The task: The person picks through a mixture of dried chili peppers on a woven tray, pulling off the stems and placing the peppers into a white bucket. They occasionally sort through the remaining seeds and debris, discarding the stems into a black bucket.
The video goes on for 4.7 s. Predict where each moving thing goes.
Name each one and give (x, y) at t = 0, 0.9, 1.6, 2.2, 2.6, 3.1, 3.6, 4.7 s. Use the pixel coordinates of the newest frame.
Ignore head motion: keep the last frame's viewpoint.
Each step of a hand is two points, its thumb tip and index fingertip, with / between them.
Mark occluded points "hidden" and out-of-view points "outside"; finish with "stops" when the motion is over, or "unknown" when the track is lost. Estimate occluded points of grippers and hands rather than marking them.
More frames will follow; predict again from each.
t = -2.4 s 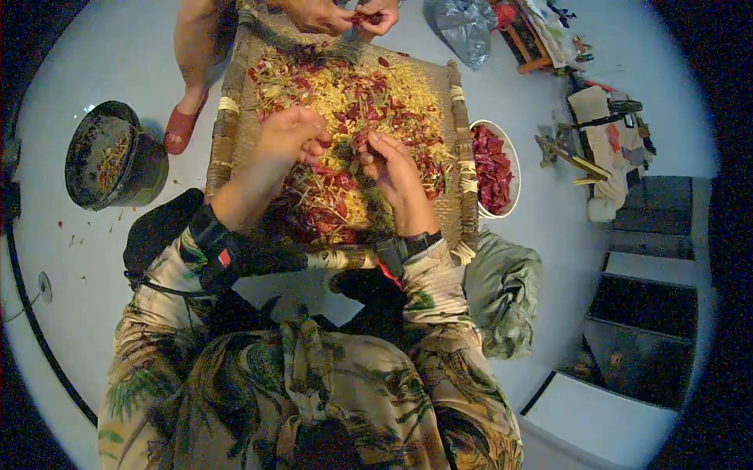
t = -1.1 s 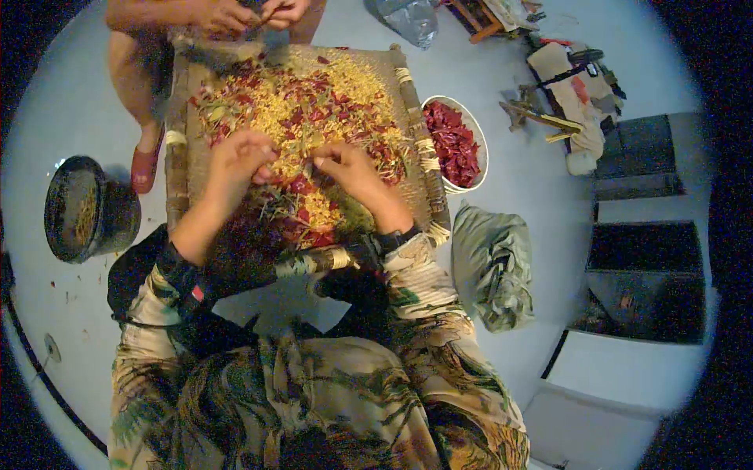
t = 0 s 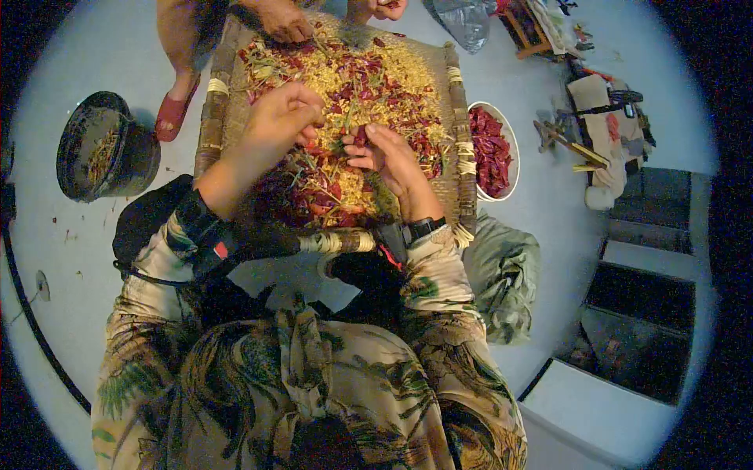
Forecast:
handful of dried red chili pieces: (358, 139) (358, 139) (343, 134) (321, 140) (331, 136) (323, 142) (361, 120) (349, 130)
green chili stem: hidden hidden hidden hidden hidden hidden (328, 118) (326, 141)
left hand: (317, 110)/(318, 108) (314, 107)/(316, 103) (316, 105)/(316, 99) (311, 102)/(313, 100) (313, 102)/(314, 100) (314, 106)/(316, 101) (327, 115)/(327, 89) (330, 121)/(325, 122)
right hand: (370, 128)/(358, 130) (361, 129)/(358, 130) (345, 131)/(345, 132) (312, 147)/(315, 136) (330, 142)/(332, 143) (321, 151)/(328, 143) (360, 125)/(355, 123) (341, 133)/(349, 131)

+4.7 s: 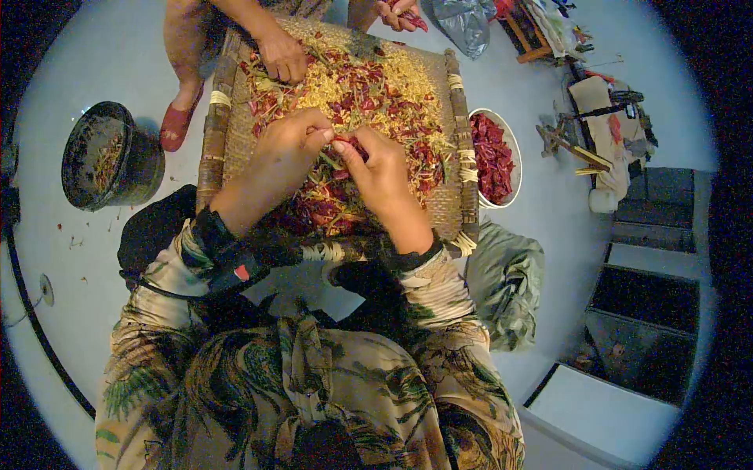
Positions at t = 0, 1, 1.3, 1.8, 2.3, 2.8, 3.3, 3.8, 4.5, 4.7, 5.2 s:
handful of dried red chili pieces: (348, 142) (411, 130) (458, 128) hidden hidden hidden hidden hidden hidden hidden hidden
green chili stem: (326, 153) (300, 137) (315, 128) (314, 127) (278, 122) (280, 131) (287, 135) (289, 136) (285, 132) (280, 126) (293, 146)
small bunch of dried red chilies: hidden hidden hidden hidden hidden hidden (370, 137) (366, 140) (356, 143) (353, 143) (345, 145)
left hand: (330, 133)/(324, 134) (304, 111)/(299, 116) (310, 105)/(306, 113) (309, 106)/(309, 108) (284, 85)/(290, 86) (292, 93)/(294, 93) (298, 99)/(301, 99) (299, 102)/(301, 102) (297, 97)/(299, 96) (290, 90)/(292, 90) (310, 114)/(306, 112)
right hand: (340, 145)/(349, 143) (407, 129)/(403, 134) (467, 122)/(464, 123) (526, 152)/(512, 149) (372, 167)/(377, 159) (365, 147)/(374, 146) (389, 132)/(374, 128) (352, 141)/(358, 136) (362, 146)/(360, 142) (333, 153)/(341, 144) (351, 139)/(348, 146)

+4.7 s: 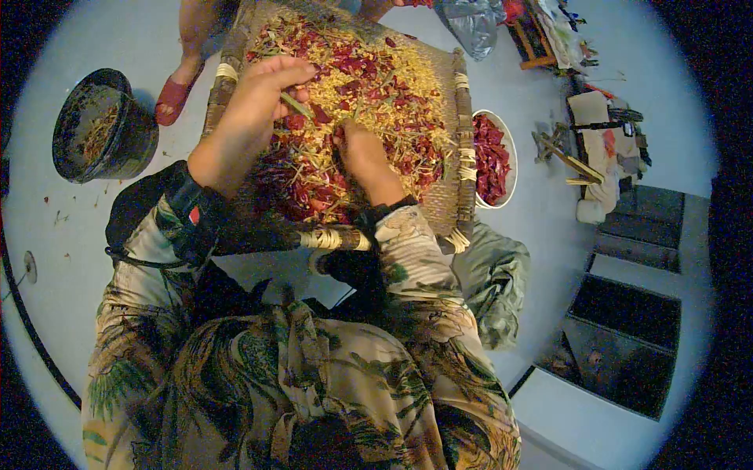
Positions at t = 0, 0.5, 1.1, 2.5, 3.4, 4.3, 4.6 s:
green chili stem: (295, 105) (305, 127) hidden hidden hidden hidden hidden
small bunch of dried red chilies: (360, 131) (353, 132) (355, 134) (359, 125) (323, 120) (342, 116) (362, 127)
left hand: (311, 69)/(312, 69) (327, 96)/(323, 94) (347, 125)/(343, 122) (79, 104)/(81, 101) (272, 78)/(281, 66) (288, 99)/(291, 95) (290, 99)/(292, 97)
right hand: (337, 139)/(346, 130) (361, 126)/(356, 133) (360, 130)/(357, 137) (367, 127)/(361, 117) (334, 120)/(329, 130) (345, 126)/(345, 128) (355, 130)/(351, 112)

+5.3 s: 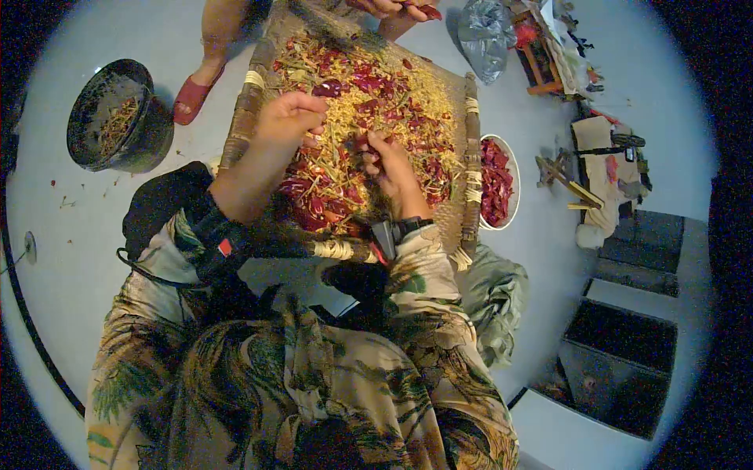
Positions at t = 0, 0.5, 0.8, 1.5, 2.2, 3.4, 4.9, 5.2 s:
small bunch of dried red chilies: (368, 146) (377, 165) (347, 146) (353, 147) (375, 155) (363, 179) (413, 180) (437, 165)
left hand: (322, 112)/(324, 108) (321, 111)/(326, 107) (315, 104)/(317, 100) (317, 105)/(319, 100) (348, 146)/(351, 124) (357, 147)/(352, 147) (306, 99)/(313, 98) (328, 111)/(338, 101)
right hand: (370, 135)/(370, 139) (383, 145)/(376, 147) (331, 149)/(331, 144) (341, 150)/(347, 140) (356, 156)/(359, 140) (357, 182)/(362, 158) (408, 173)/(413, 162) (450, 165)/(444, 163)

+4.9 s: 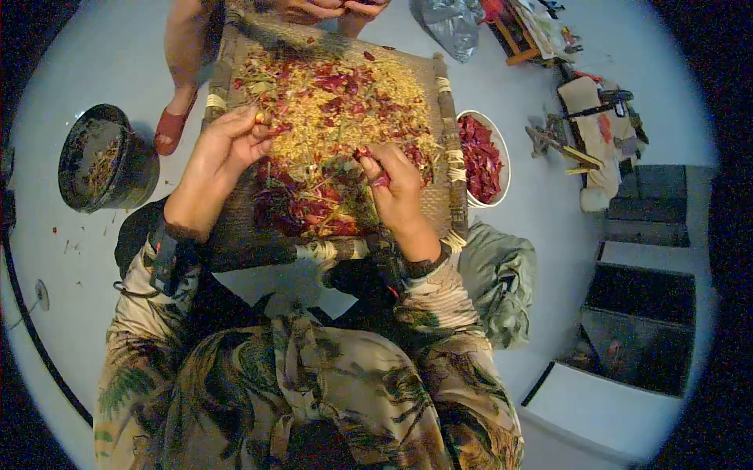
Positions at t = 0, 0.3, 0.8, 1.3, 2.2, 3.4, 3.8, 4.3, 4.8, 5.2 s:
small bunch of dried red chilies: (372, 168) (398, 149) (504, 171) hidden hidden hidden hidden hidden hidden hidden
long dried red chili: hidden hidden hidden hidden hidden hidden (326, 173) (326, 173) (324, 152) (340, 152)
broad dried red chili: hidden hidden hidden hidden hidden (335, 177) (383, 140) stops
left hand: (250, 111)/(257, 109) (272, 118)/(282, 107) (278, 124)/(285, 121) (270, 118)/(279, 115) (267, 115)/(273, 117) (278, 190)/(276, 188) (296, 174)/(304, 159) (297, 146)/(300, 132) (296, 139)/(300, 134) (320, 134)/(322, 122)
right hand: (365, 162)/(368, 150) (410, 146)/(406, 145) (528, 161)/(514, 152) (459, 150)/(455, 150) (344, 205)/(340, 205) (315, 226)/(316, 225) (378, 162)/(383, 165) (339, 171)/(344, 159) (338, 163)/(341, 153) (357, 158)/(342, 141)

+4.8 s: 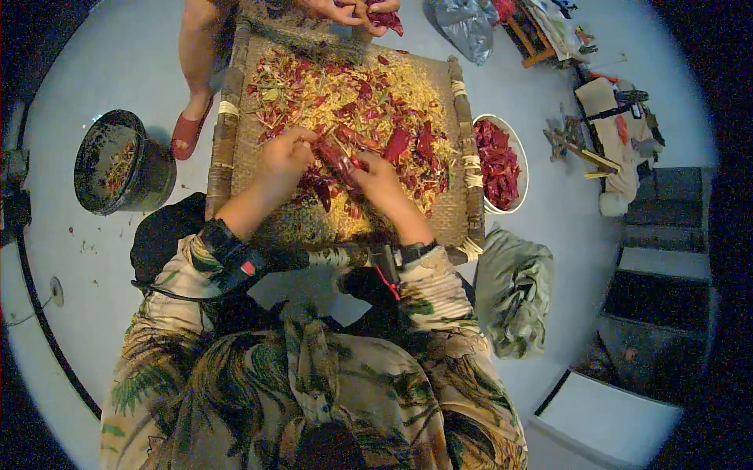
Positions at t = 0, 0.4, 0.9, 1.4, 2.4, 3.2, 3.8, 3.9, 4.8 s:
long dried red chili: (337, 159) (350, 160) (352, 164) (394, 146) (357, 165) hidden hidden hidden hidden
broad dried red chili: (397, 145) (397, 145) (397, 145) (412, 135) (371, 171) (361, 173) (359, 167) (359, 165) (340, 185)
left hand: (308, 146)/(312, 141) (329, 141)/(333, 128) (335, 173)/(333, 163) (330, 161)/(326, 161) (344, 160)/(338, 151) (336, 166)/(330, 161) (337, 156)/(332, 155) (337, 155)/(331, 151) (318, 152)/(317, 157)
right hand: (351, 170)/(354, 160) (369, 165)/(354, 148) (341, 183)/(332, 163) (398, 139)/(419, 144) (354, 182)/(357, 161) (338, 182)/(353, 161) (337, 176)/(338, 157) (337, 174)/(338, 159) (344, 188)/(339, 166)

